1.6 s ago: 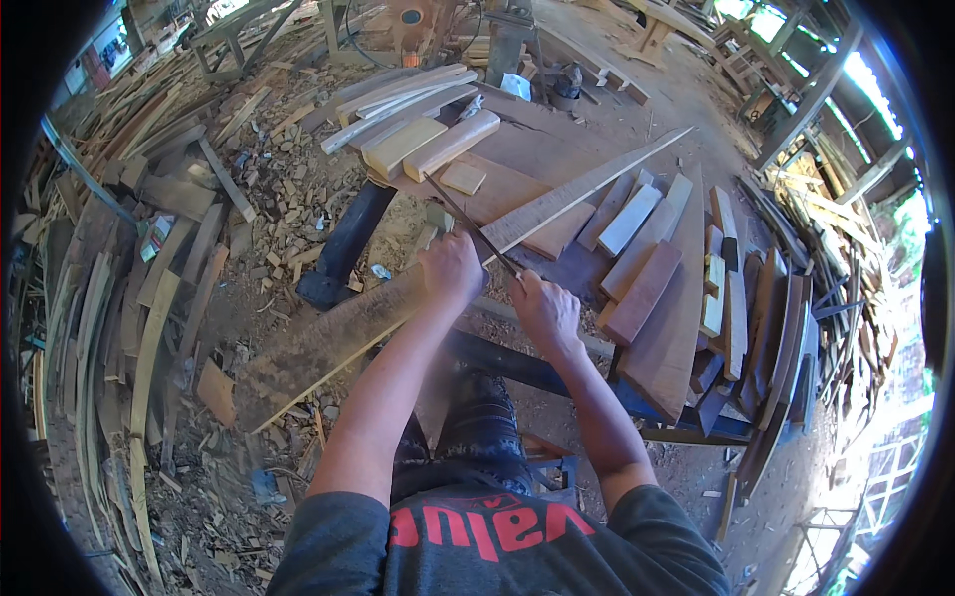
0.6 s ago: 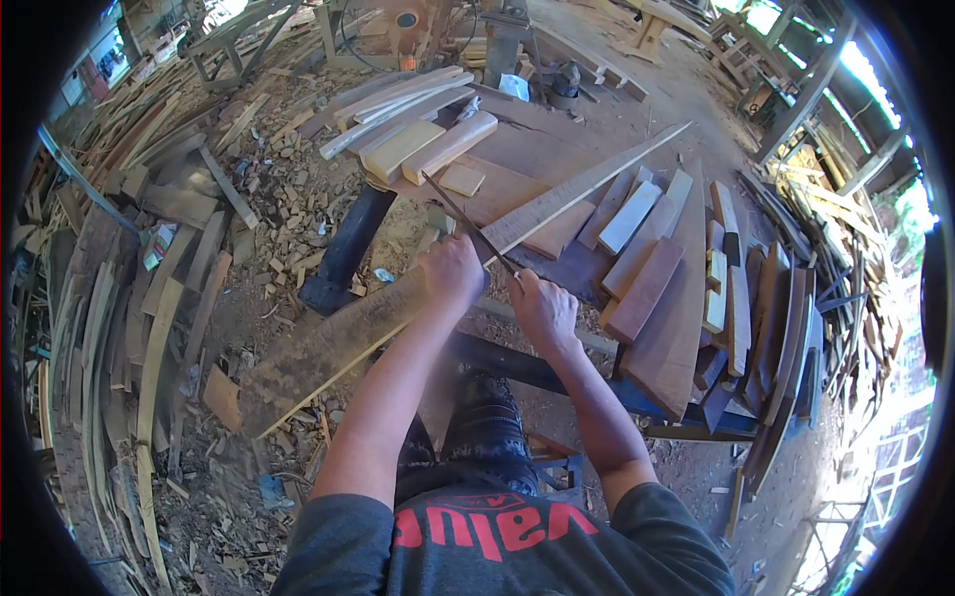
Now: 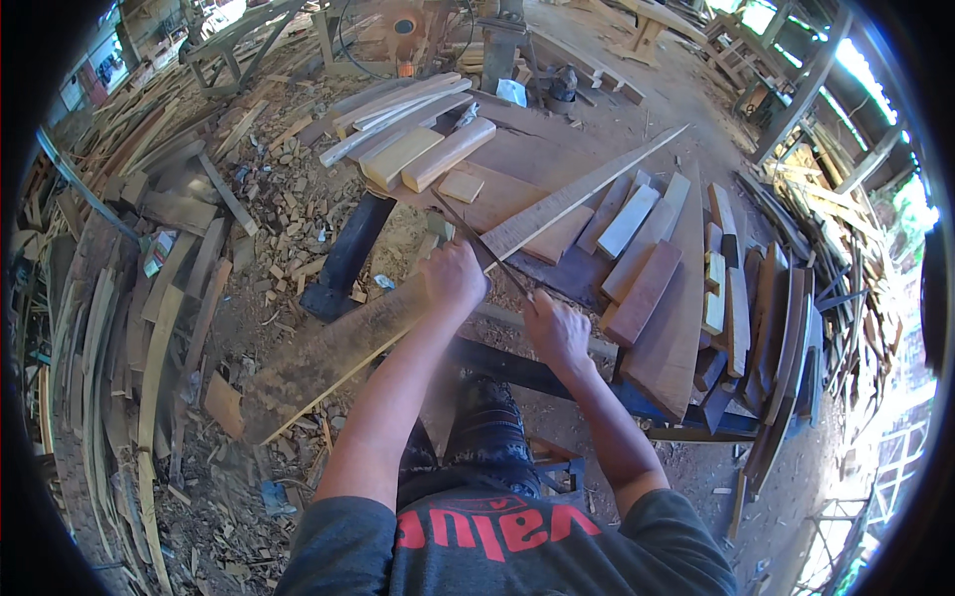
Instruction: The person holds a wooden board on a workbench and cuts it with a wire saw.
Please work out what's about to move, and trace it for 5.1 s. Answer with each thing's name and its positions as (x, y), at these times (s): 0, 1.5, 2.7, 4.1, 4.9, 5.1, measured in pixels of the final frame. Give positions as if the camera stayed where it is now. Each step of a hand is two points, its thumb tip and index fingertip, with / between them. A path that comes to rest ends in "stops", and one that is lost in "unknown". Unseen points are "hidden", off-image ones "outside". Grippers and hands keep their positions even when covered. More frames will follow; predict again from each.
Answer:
thin-bladed hand saw: (485, 247) (484, 243) (502, 270) (482, 238) (511, 279) (481, 239)
right hand: (526, 302)/(541, 312) (522, 298)/(536, 307) (543, 331)/(556, 340) (517, 291)/(531, 301) (552, 343)/(564, 351) (520, 294)/(534, 302)

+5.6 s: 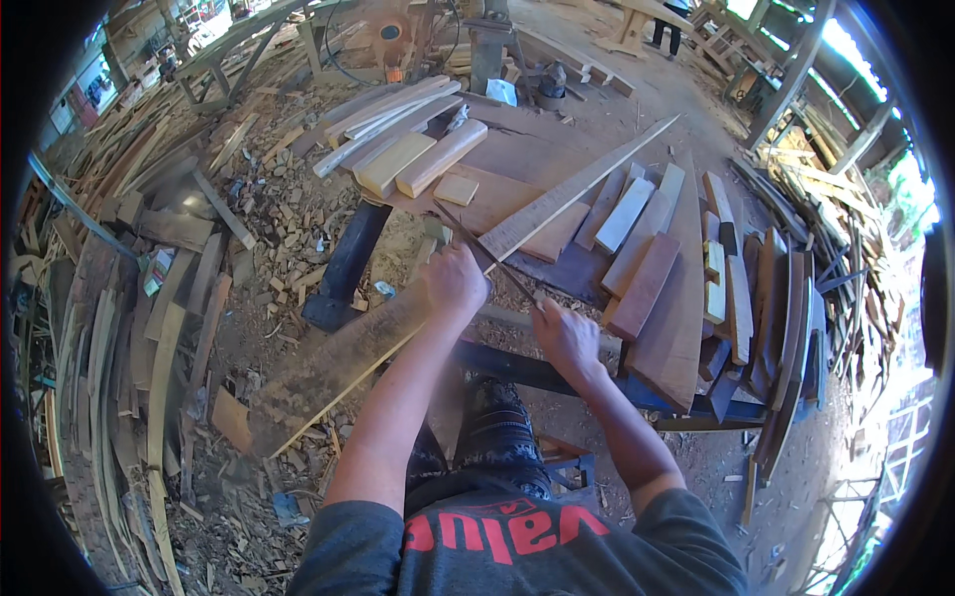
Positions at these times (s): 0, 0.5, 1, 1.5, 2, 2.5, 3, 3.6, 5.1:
thin-bladed hand saw: (491, 256) (486, 254) (495, 261) (500, 270) (505, 273) (509, 276) (502, 272) (506, 276) (493, 260)
right hand: (536, 311)/(550, 319) (533, 309)/(546, 317) (541, 318)/(554, 324) (547, 326)/(563, 335) (548, 331)/(562, 336) (552, 334)/(566, 342) (546, 329)/(560, 338) (550, 333)/(563, 339) (537, 316)/(550, 322)

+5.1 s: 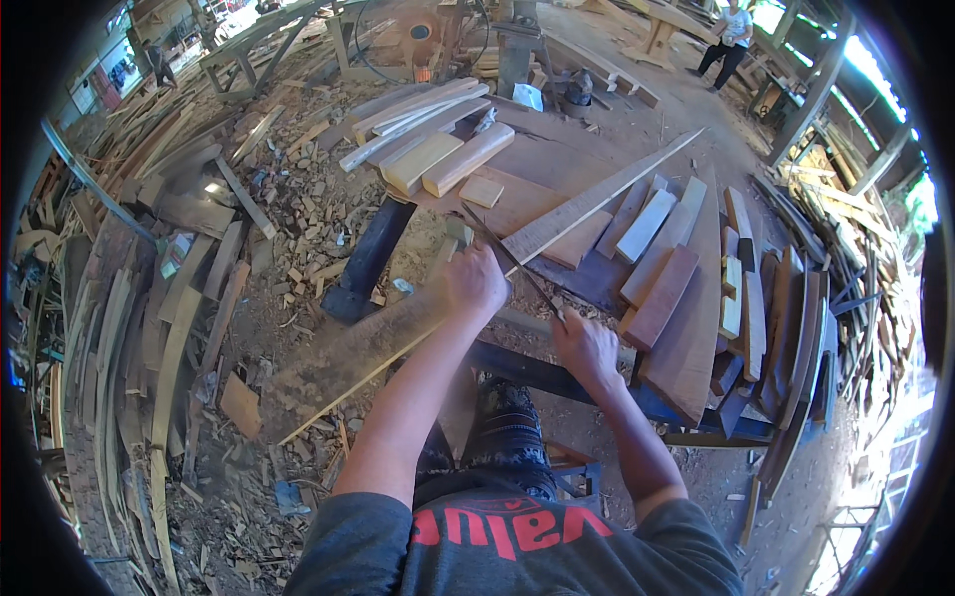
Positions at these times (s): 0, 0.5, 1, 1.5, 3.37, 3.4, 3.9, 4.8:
thin-bladed hand saw: (515, 262) (499, 247) (496, 238) (497, 239) (516, 268) (517, 267) (517, 271) (492, 236)
right hand: (555, 321)/(567, 327) (539, 302)/(551, 308) (534, 291)/(548, 300) (537, 291)/(548, 300) (553, 324)/(565, 333) (556, 328)/(568, 337) (557, 331)/(569, 340) (530, 290)/(540, 298)

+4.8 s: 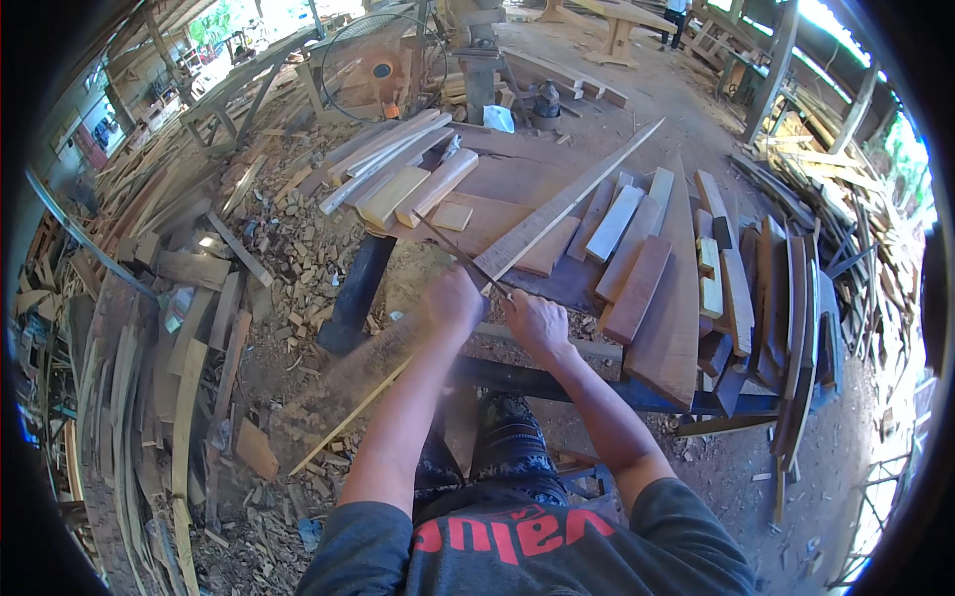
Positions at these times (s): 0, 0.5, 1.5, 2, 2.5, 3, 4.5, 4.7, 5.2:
thin-bladed hand saw: (466, 258) (471, 263) (494, 285) (492, 285) (480, 272) (468, 260) (475, 266) (462, 258) (465, 257)
right hand: (508, 303)/(520, 309) (510, 308)/(524, 314) (537, 337)/(550, 343) (536, 338)/(548, 342) (519, 322)/(533, 327) (509, 312)/(524, 316) (514, 314)/(528, 319) (502, 304)/(515, 311) (505, 302)/(517, 309)

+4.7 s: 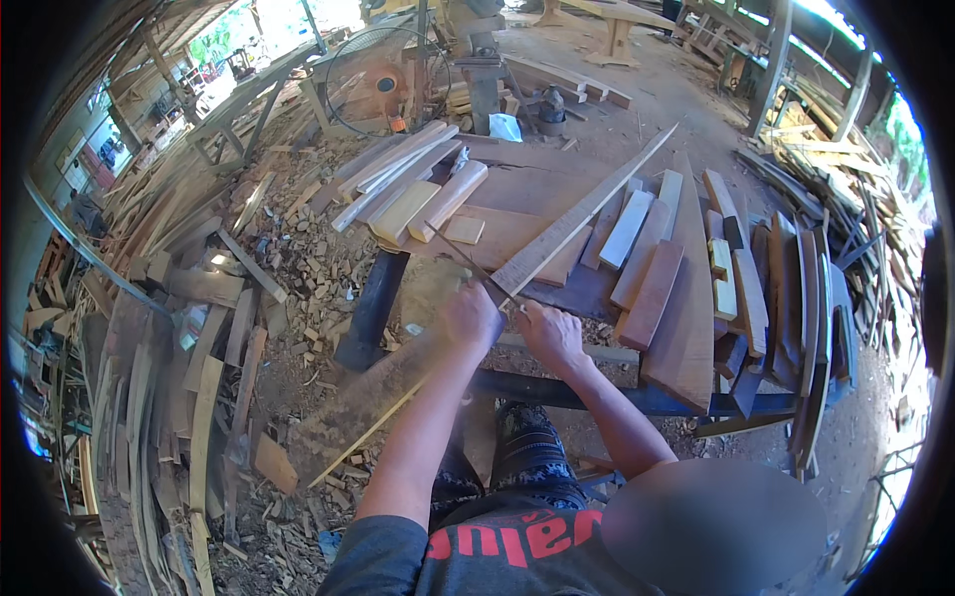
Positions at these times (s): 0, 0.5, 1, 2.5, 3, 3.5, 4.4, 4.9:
thin-bladed hand saw: (479, 270) (482, 269) (483, 272) (502, 288) (501, 289) (494, 283) (510, 296) (498, 285)
right hand: (520, 315)/(534, 321) (523, 313)/(535, 319) (528, 318)/(540, 323) (543, 342)/(556, 345) (546, 341)/(557, 346) (537, 330)/(550, 336) (550, 345)/(562, 350) (535, 330)/(548, 334)

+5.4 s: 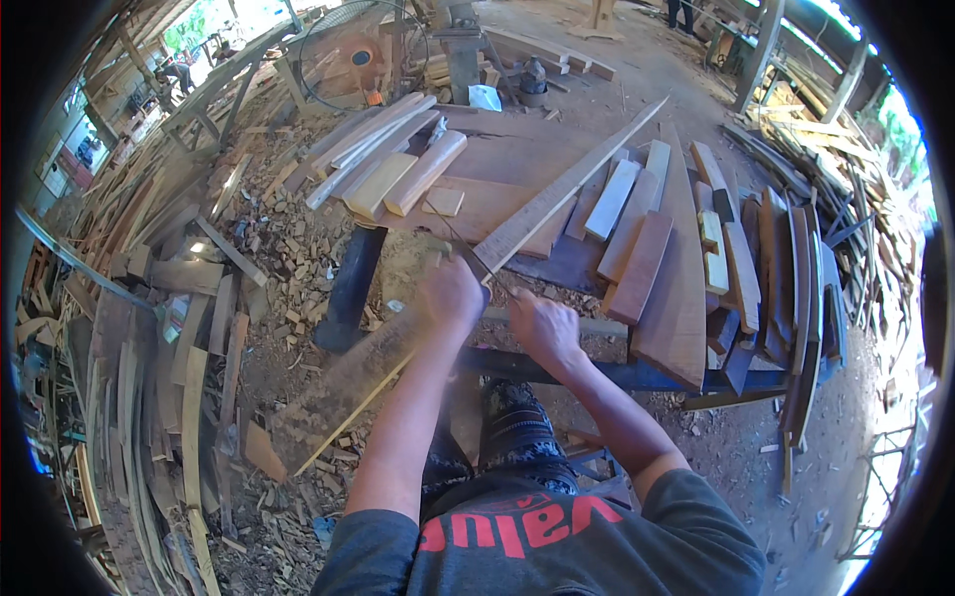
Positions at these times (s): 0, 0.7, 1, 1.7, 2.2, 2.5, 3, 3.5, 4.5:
thin-bladed hand saw: (472, 252) (472, 267) (478, 272) (476, 267) (472, 267) (469, 260) (473, 259) (476, 261) (468, 253)

